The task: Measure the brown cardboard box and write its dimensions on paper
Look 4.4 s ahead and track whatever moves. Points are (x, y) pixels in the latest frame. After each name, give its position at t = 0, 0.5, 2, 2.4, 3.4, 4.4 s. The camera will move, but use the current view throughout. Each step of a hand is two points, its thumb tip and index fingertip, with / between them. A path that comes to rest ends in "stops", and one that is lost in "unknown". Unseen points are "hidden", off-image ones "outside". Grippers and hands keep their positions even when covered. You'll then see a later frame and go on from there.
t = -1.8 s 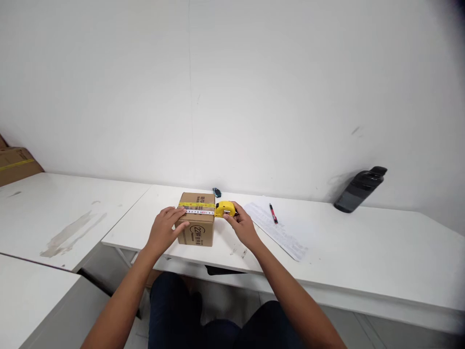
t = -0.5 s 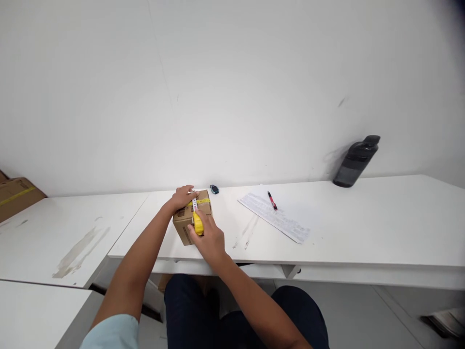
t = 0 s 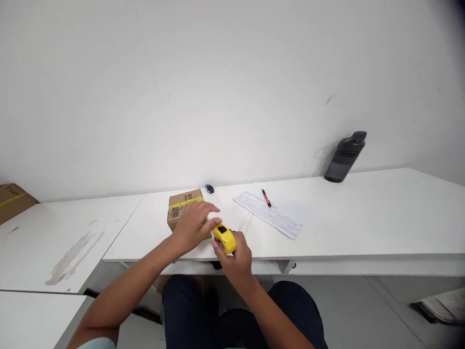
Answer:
small brown cardboard box with yellow tape: (185, 209) (179, 225) (198, 219) stops
yellow tape measure: (225, 238) (236, 245) (229, 212) (242, 248) (235, 280) (231, 214)
red and black pen: (267, 198) (267, 198) (267, 198) (267, 198) (267, 205) (275, 218)
white sheet of paper with handwriting: (272, 212) (272, 212) (272, 212) (272, 212) (260, 218) (251, 218)
left hand: (218, 212)/(220, 211) (155, 215)/(162, 211) (183, 221)/(179, 216) (181, 239)/(177, 240) (234, 270)/(234, 268) (232, 207)/(229, 210)
right hand: (216, 242)/(222, 232) (231, 247)/(233, 243) (225, 217)/(227, 204) (238, 252)/(242, 237) (251, 239)/(248, 234) (262, 207)/(257, 213)

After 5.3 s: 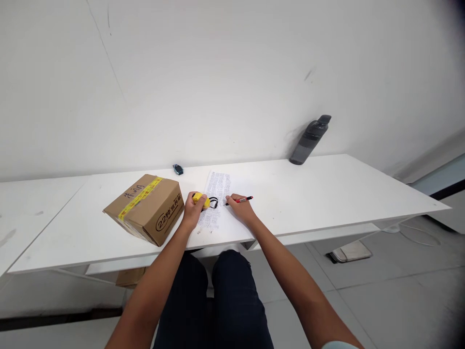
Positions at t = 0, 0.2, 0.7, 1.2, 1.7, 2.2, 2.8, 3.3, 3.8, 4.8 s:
small brown cardboard box with yellow tape: (145, 208) (145, 208) (145, 208) (145, 208) (145, 208) (145, 208) (145, 208) (145, 208) (145, 208) (136, 226)
yellow tape measure: (201, 201) (201, 200) (201, 200) (201, 200) (202, 201) (202, 201) (198, 220) (193, 299) (202, 315) (176, 266)
red and black pen: (240, 200) (240, 201) (241, 200) (243, 200) (245, 200) (246, 200) (215, 197) stops
left hand: (204, 195)/(200, 196) (204, 195)/(200, 196) (205, 195)/(201, 196) (205, 195)/(201, 196) (206, 196)/(201, 197) (206, 196)/(201, 197) (203, 216)/(197, 209) (175, 289)/(201, 288) (174, 317)/(182, 331) (133, 219)/(128, 207)
right hand: (227, 197)/(232, 206) (227, 197)/(232, 205) (229, 196)/(234, 205) (232, 196)/(237, 205) (234, 196)/(239, 206) (235, 196)/(240, 206) (227, 203)/(227, 185) (189, 322)/(182, 280) (198, 346)/(196, 304) (178, 272)/(176, 257)

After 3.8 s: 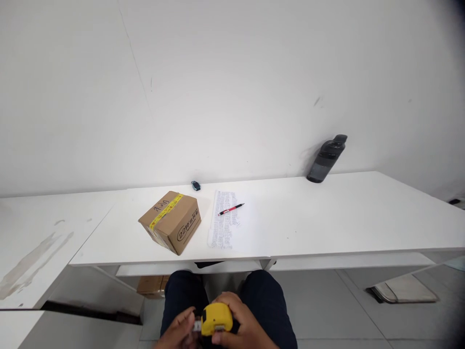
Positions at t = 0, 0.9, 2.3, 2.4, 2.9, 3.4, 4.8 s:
small brown cardboard box with yellow tape: (171, 221) (170, 227) (164, 227) (164, 227) (164, 227) (169, 220) (177, 245)
yellow tape measure: (217, 319) (196, 268) (165, 281) (164, 297) (175, 327) (261, 296) hidden
left hand: (193, 315)/(198, 331) (166, 227)/(163, 217) (154, 266)/(155, 265) (153, 285)/(153, 285) (135, 243)/(143, 222) (171, 201)/(161, 195) unknown
right hand: (212, 343)/(211, 308) (198, 274)/(196, 261) (160, 287)/(168, 270) (159, 305)/(168, 288) (164, 347)/(198, 306) (288, 299)/(269, 264) unknown

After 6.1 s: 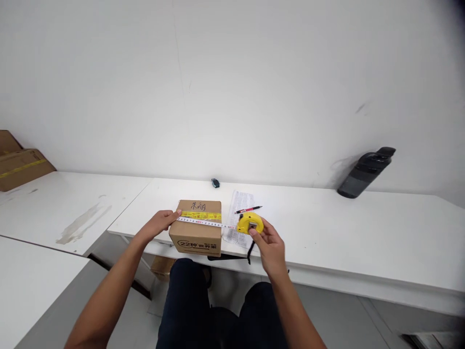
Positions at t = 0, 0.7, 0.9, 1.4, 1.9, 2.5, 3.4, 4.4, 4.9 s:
small brown cardboard box with yellow tape: (196, 228) (196, 228) (196, 228) (196, 228) (190, 223) (185, 218) stops
yellow tape measure: (250, 224) (190, 277) (193, 247) (198, 253) (235, 246) (194, 275) (207, 219) (192, 245) (217, 273)
right hand: (254, 230)/(258, 219) (184, 280)/(191, 278) (187, 253)/(192, 246) (193, 256)/(200, 238) (229, 245)/(239, 237) (191, 291)/(200, 260) (209, 226)/(215, 211) (195, 256)/(196, 243) (214, 283)/(214, 257)

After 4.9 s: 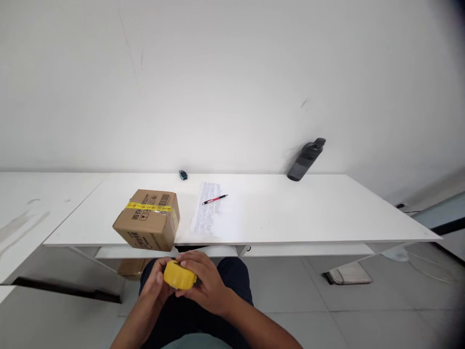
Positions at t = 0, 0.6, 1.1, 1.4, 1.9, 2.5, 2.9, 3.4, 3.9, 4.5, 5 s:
yellow tape measure: (179, 275) (202, 260) (200, 227) (201, 227) (200, 227) (201, 229) (201, 229) (200, 229) (200, 230) (199, 234) (203, 234)
red and black pen: (215, 199) (215, 199) (227, 208) (230, 208) (228, 208) (228, 207) (228, 207) (229, 207) (229, 207) (182, 183) (184, 180)
left hand: (155, 271)/(170, 262) (206, 259)/(204, 240) (206, 232)/(202, 218) (207, 232)/(204, 220) (207, 232)/(204, 220) (206, 233)/(199, 218) (206, 232)/(201, 219) (206, 233)/(202, 219) (205, 233)/(202, 220) (202, 239)/(201, 225) unknown
right hand: (176, 288)/(175, 261) (223, 209)/(220, 200) (221, 199)/(220, 203) (221, 201)/(218, 210) (217, 206)/(220, 215) (217, 205)/(223, 214) (218, 206)/(224, 214) (219, 205)/(225, 214) (220, 204)/(224, 214) (192, 186)/(186, 177) (192, 184)/(186, 175)

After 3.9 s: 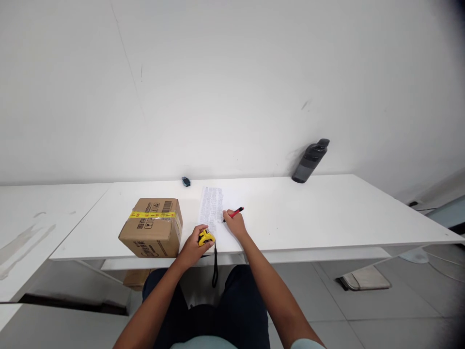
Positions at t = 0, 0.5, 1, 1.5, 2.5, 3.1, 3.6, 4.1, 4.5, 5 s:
yellow tape measure: (206, 238) (205, 242) (209, 243) (212, 244) (197, 247) (192, 306) (232, 246) (264, 218) (195, 227) (201, 228)
red and black pen: (234, 214) (186, 190) (187, 187) (188, 186) (220, 210) stops
right hand: (225, 210)/(229, 220) (195, 192)/(189, 184) (196, 190)/(189, 181) (196, 188)/(189, 181) (213, 217)/(211, 201) (199, 310)/(187, 300) (234, 257)/(230, 244) (260, 224)/(255, 218) (193, 232)/(198, 230) (199, 234)/(199, 227)

